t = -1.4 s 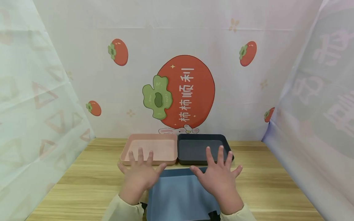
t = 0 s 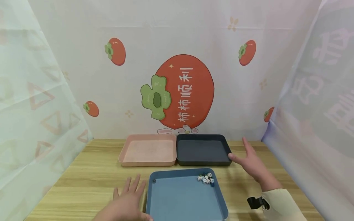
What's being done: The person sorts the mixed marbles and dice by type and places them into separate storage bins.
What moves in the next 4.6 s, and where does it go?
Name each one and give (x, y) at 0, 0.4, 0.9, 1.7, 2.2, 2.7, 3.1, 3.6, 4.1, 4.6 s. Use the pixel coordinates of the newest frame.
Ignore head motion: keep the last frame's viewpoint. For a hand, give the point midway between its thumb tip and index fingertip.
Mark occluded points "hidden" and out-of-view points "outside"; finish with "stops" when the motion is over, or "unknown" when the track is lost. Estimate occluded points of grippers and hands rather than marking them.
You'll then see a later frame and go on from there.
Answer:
blue tray: (186, 196) (186, 196) (186, 196) (186, 194) (186, 194) (187, 193) (188, 191) (188, 189) stops
left hand: (149, 200) (149, 205) (150, 206) (151, 204) (153, 203) (155, 202) (155, 198) (156, 195) (156, 193) (155, 167)
right hand: (237, 147) (237, 155) (231, 157) unknown

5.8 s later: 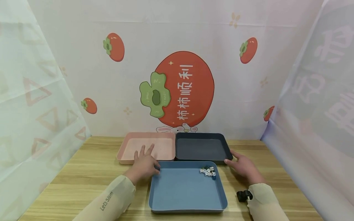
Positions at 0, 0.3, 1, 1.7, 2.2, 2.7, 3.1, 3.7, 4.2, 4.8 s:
dark glass marble: hidden hidden hidden hidden (163, 164) (153, 149) (144, 147) (136, 149) (137, 155) hidden
left hand: (160, 174) (159, 173) (157, 170) (161, 173) (163, 168) (151, 150) (143, 147) (135, 148) (135, 148) (142, 146)

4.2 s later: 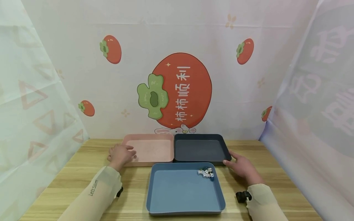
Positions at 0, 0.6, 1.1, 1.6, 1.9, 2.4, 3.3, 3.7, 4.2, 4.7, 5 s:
left hand: (133, 150) (140, 148) (154, 142) (183, 149) (195, 161) (200, 169) (199, 175) stops

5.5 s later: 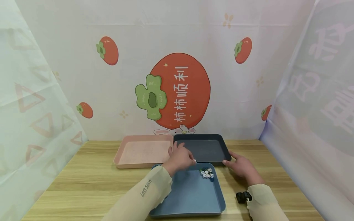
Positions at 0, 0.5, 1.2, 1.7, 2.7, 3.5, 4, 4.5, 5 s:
white die: (195, 161) (187, 148) hidden hidden (178, 148) stops
green glass marble: hidden hidden (200, 170) (200, 170) hidden hidden (200, 171) (158, 212) (158, 212)
left hand: (194, 164) (186, 150) (183, 148) (186, 147) (202, 171) (201, 174) (199, 175) (196, 173) (183, 172)

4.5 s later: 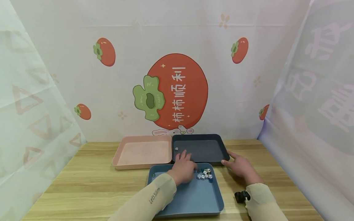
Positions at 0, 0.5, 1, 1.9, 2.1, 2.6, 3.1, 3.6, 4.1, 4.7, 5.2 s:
dark glass marble: hidden hidden hidden (194, 170) (190, 171) (189, 171) (193, 173) (191, 173) (182, 162) (159, 153) hidden
left hand: (194, 173) (182, 172) (198, 172) (193, 174) (188, 173) (189, 174) (193, 177) (191, 175) (182, 164) (158, 155) (144, 151)

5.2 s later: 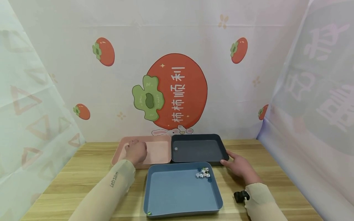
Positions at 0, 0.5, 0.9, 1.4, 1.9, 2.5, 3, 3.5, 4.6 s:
left hand: (144, 151) (137, 143) (141, 145) (170, 144) (191, 161) (199, 178) (198, 180) (195, 180) (201, 178)

